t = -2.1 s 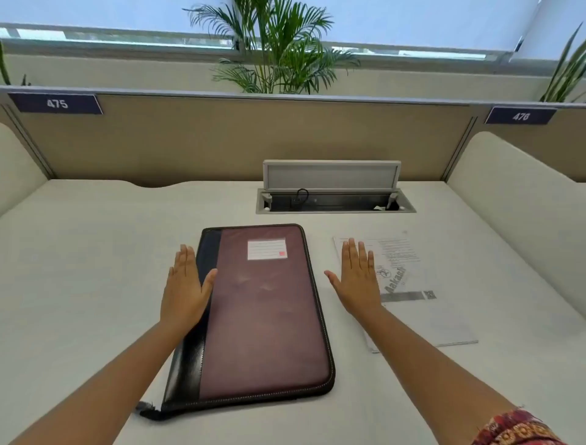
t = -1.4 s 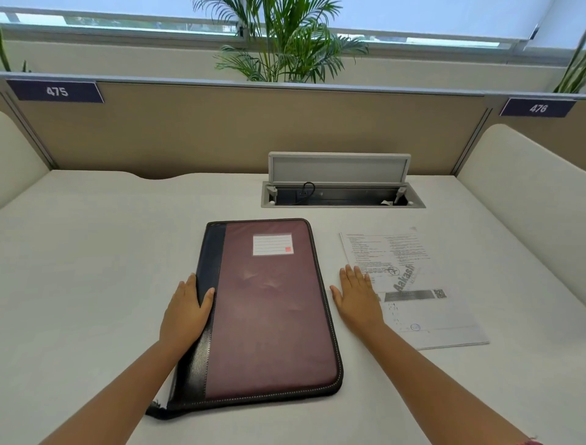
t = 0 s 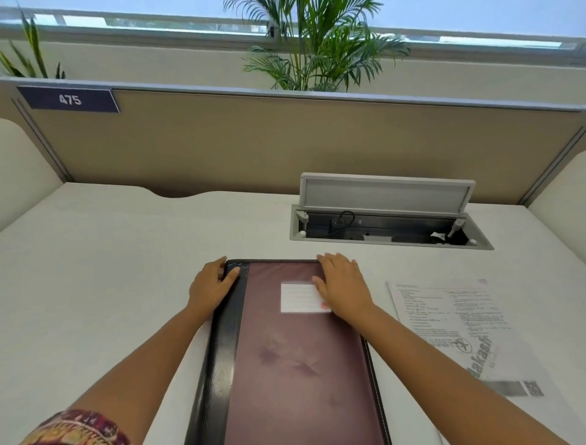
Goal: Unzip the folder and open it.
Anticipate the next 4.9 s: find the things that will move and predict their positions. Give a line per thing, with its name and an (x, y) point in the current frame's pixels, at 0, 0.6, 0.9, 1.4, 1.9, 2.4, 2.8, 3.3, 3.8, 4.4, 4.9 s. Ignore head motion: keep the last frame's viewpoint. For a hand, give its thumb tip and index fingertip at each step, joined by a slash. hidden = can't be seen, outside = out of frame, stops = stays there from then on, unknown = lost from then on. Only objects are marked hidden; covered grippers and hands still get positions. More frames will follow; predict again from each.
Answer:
maroon and black zip folder with clear pockets: (286, 358) (285, 353) (286, 352) (287, 351) (289, 353) (288, 353) (286, 354) (290, 360) (288, 370) (290, 376) (298, 361)
left hand: (238, 268)/(226, 257) (233, 269)/(227, 256) (234, 270)/(227, 258) (237, 270)/(230, 258) (237, 270)/(236, 257) (236, 269)/(235, 259) (236, 269)/(234, 258) (306, 363)/(300, 321) (302, 365)/(298, 329) (298, 354)/(296, 317) (305, 335)/(304, 303)
right hand: (316, 275)/(319, 255) (236, 255)/(242, 264) (238, 252)/(251, 267) (254, 257)/(270, 261) (268, 253)/(281, 251) (337, 259)/(342, 256) (349, 265)/(355, 271) (355, 270)/(352, 270) (369, 301)/(363, 299) (384, 375)/(376, 367) (399, 421)/(391, 414)

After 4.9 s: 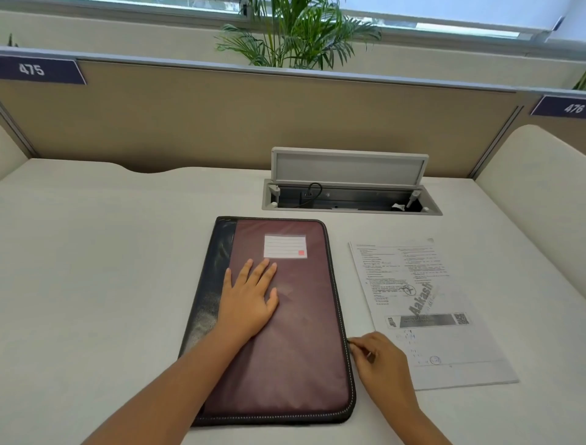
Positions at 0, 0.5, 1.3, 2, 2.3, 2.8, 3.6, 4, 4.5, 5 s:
maroon and black zip folder with clear pockets: (267, 307) (269, 299) (269, 301) (280, 299) (278, 301) (279, 301) (283, 302) (284, 291) (270, 297) (206, 298)
left hand: (273, 287)/(273, 260) (291, 365)/(286, 302) (291, 410)/(295, 332) (304, 387)/(304, 319) (302, 380)/(311, 329) (300, 374)/(310, 327) (305, 366)/(314, 324) (302, 359)/(311, 326) (229, 354)/(235, 306) (117, 365)/(115, 333)
right hand: (352, 348)/(345, 343) (351, 332)/(348, 333) (358, 390)/(365, 402) (346, 405)/(346, 408) (336, 408)/(336, 412) (281, 409)/(278, 405) (197, 434)/(207, 440) (282, 423)/(272, 401) (301, 366)/(309, 321) (299, 365)/(305, 320)

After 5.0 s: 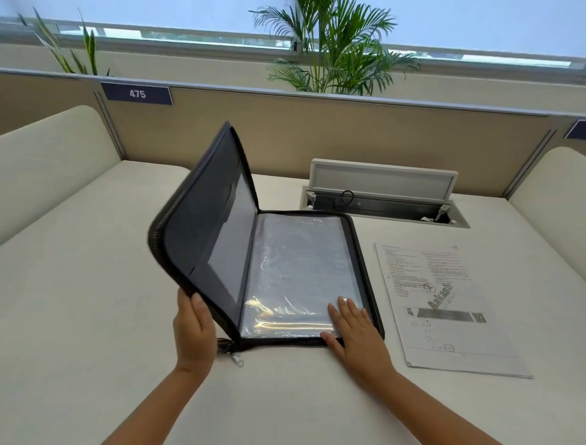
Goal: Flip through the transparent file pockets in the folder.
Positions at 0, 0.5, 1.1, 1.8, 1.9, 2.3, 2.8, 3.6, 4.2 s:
maroon and black zip folder with clear pockets: (255, 261) (245, 271) (249, 271) stops
left hand: (194, 293)/(191, 275) (148, 320)/(162, 335) (251, 294)/(254, 284) (235, 313)/(231, 284) (235, 313)/(231, 284) (235, 315)/(231, 285) (233, 312)/(237, 297) (240, 346)/(228, 365) (254, 318)/(259, 307)
right hand: (323, 330)/(331, 297) (322, 332)/(329, 298) (324, 331)/(328, 299) (312, 325)/(326, 293) (305, 326)/(320, 298) (297, 322)/(319, 296) (221, 295)/(227, 259) (318, 337)/(331, 305) (304, 327)/(330, 300)

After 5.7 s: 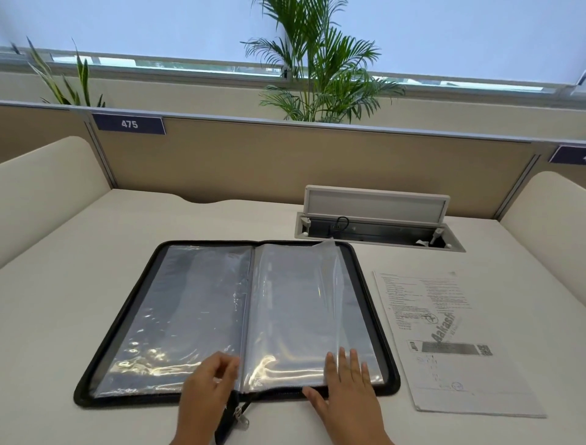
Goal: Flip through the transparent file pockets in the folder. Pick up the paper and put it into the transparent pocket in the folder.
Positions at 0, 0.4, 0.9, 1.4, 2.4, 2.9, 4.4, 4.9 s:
maroon and black zip folder with clear pockets: (247, 312) (247, 313) (247, 312) (246, 314) (247, 314) (248, 315) (248, 322) (246, 327)
left hand: (238, 363)/(238, 375) (304, 384)/(294, 339) (303, 346)/(294, 329) (309, 337)/(310, 342) (170, 359)/(168, 369) (119, 369)/(114, 387) (342, 359)/(342, 343) (313, 345)/(306, 330)
right hand: (305, 374)/(328, 350) (286, 359)/(299, 319) (293, 359)/(302, 322) (296, 361)/(302, 325) (330, 371)/(336, 339) (333, 376)/(340, 340) (407, 361)/(409, 349) (460, 374)/(455, 360)

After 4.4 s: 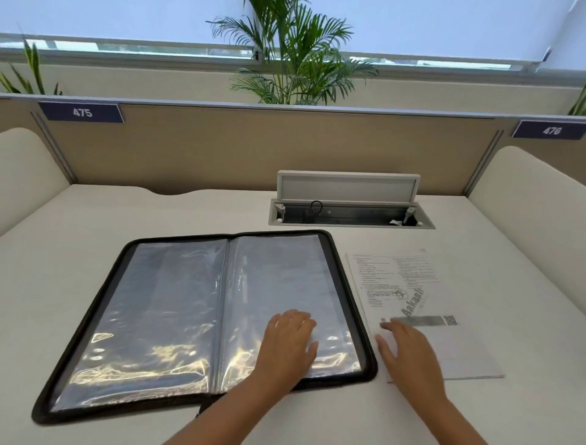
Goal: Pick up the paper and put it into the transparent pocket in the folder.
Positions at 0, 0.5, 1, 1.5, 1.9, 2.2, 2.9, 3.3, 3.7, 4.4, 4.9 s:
maroon and black zip folder with clear pockets: (221, 312) (220, 317) (222, 331) stops
printed white paper sheets: (415, 307) (415, 307) (415, 307) (418, 306) (417, 303) (420, 306) (450, 267) (467, 270) (464, 268) (444, 260) (412, 273)
left hand: (315, 341)/(315, 325) (286, 329)/(280, 315) (323, 348)/(330, 330) (392, 384)/(383, 345) (392, 379)/(384, 345) (392, 370)/(383, 353) (391, 270)/(395, 266) (406, 266)/(404, 251) (411, 274)/(413, 268) (390, 251)/(392, 251) (277, 283)/(271, 263)
right hand: (378, 337)/(380, 325) (427, 345)/(423, 332) (454, 341)/(465, 328) (460, 332)/(485, 342) (456, 318)/(455, 326) (470, 336)/(460, 326) (467, 324)/(470, 301) (469, 307)/(482, 289) (472, 298)/(483, 285) (480, 295)/(472, 281) (441, 311)/(434, 292)

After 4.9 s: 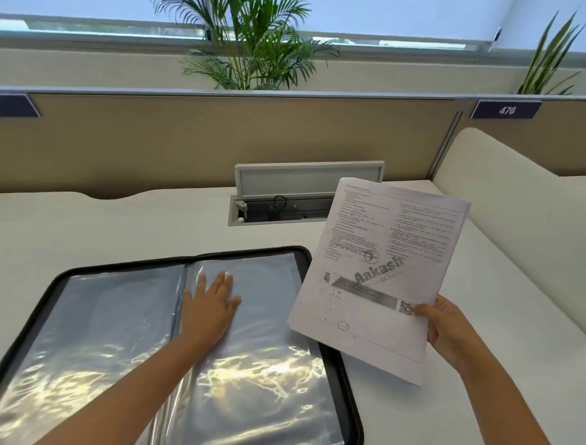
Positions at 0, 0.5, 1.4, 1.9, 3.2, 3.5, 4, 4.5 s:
maroon and black zip folder with clear pockets: (172, 358) (184, 380) (191, 370) (191, 365) (193, 368) (193, 369) (195, 367) (197, 367)
printed white paper sheets: (377, 273) (368, 262) (333, 195) (283, 174) (271, 204) (269, 214) (265, 209) (265, 210)
left hand: (236, 293)/(229, 272) (251, 298)/(244, 277) (247, 290)/(238, 287) (266, 283)/(267, 274) (226, 279)/(223, 278) (225, 276)/(223, 278) (216, 274)/(221, 273) (213, 269)/(216, 271)
right hand: (409, 308)/(402, 290) (393, 300)/(389, 282) (342, 235)/(344, 215) (294, 209)/(294, 193) (297, 228)/(291, 215) (298, 232)/(289, 218) (297, 230)/(288, 212) (299, 230)/(289, 212)

